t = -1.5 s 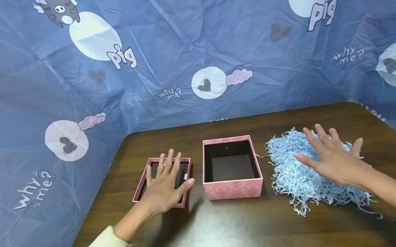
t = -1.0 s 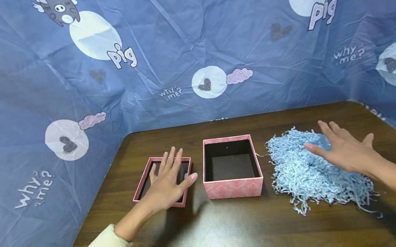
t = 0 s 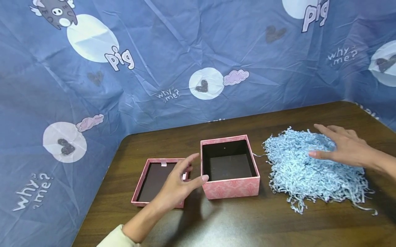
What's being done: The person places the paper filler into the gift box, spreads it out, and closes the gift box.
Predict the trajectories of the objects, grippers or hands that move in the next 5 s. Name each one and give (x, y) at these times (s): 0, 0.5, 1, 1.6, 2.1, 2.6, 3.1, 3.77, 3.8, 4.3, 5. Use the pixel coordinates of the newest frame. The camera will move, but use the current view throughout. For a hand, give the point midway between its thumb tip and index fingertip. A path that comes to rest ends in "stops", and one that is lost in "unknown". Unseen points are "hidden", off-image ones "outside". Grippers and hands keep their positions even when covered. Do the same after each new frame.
light blue shredded paper filler: (314, 168) (314, 168) (311, 170) (310, 170) (311, 170) (317, 162) (325, 150) (330, 134) (330, 133) (325, 123) (301, 118)
right hand: (305, 137) (296, 152) (295, 157) (296, 158) (301, 157) (308, 144) (320, 131) (328, 112) (328, 111) (322, 101) (299, 95)

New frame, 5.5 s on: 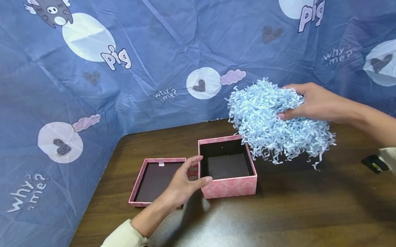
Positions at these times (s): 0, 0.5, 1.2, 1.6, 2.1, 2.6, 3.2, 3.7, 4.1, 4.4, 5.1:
light blue shredded paper filler: (278, 123) (260, 131) (247, 139) (244, 143) (240, 149) (235, 156) (227, 159) (225, 160) (223, 161) stops
right hand: (272, 102) (252, 113) (239, 120) (234, 125) (229, 134) (224, 151) (216, 163) (214, 162) (214, 157) (219, 152) (215, 161)

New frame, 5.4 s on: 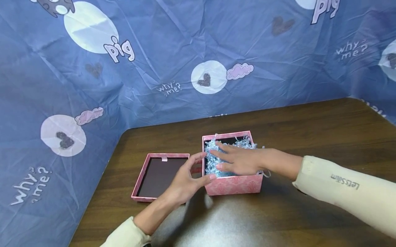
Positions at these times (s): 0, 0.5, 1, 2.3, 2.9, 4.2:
left hand: (208, 162) (208, 162) (209, 162) (208, 162) (208, 162) (200, 161)
right hand: (211, 159) (208, 161) (215, 155) (217, 161) (215, 162) (213, 147)

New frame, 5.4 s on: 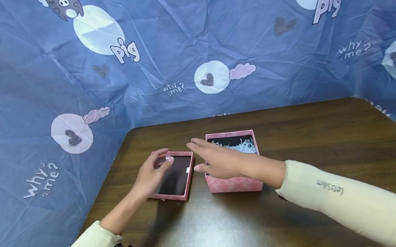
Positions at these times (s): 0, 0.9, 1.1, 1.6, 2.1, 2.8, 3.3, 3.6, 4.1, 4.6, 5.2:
pink gift box lid with ribbon: (167, 176) (167, 176) (167, 176) (166, 175) (165, 175) (166, 175) (164, 172) (162, 169) (159, 158) (155, 146) (163, 137)
left hand: (171, 152) (152, 157) (151, 159) (150, 166) (151, 170) (152, 169) (148, 167) (147, 166) (143, 156) (138, 146) (143, 138)
right hand: (189, 154) (173, 177) (173, 182) (180, 182) (175, 191) (175, 189) (172, 186) (172, 184) (171, 175) (171, 160) (182, 153)

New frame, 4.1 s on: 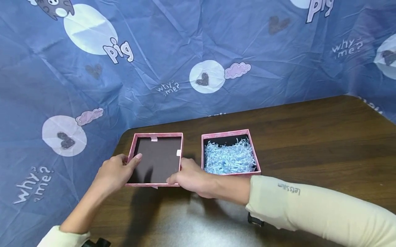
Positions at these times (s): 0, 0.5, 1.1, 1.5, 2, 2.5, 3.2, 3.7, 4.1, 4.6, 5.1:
pink gift box lid with ribbon: (155, 160) (150, 148) (158, 138) (185, 129) (207, 126) (221, 126) (221, 123) (223, 122) (223, 122) (225, 126) (224, 125)
left hand: (138, 158) (132, 148) (138, 140) (164, 134) (184, 134) (196, 135) (190, 129) (187, 125) (187, 126) (193, 128) (187, 125)
right hand: (167, 176) (166, 161) (178, 154) (206, 147) (226, 140) (242, 139) (249, 128) (256, 128) stops

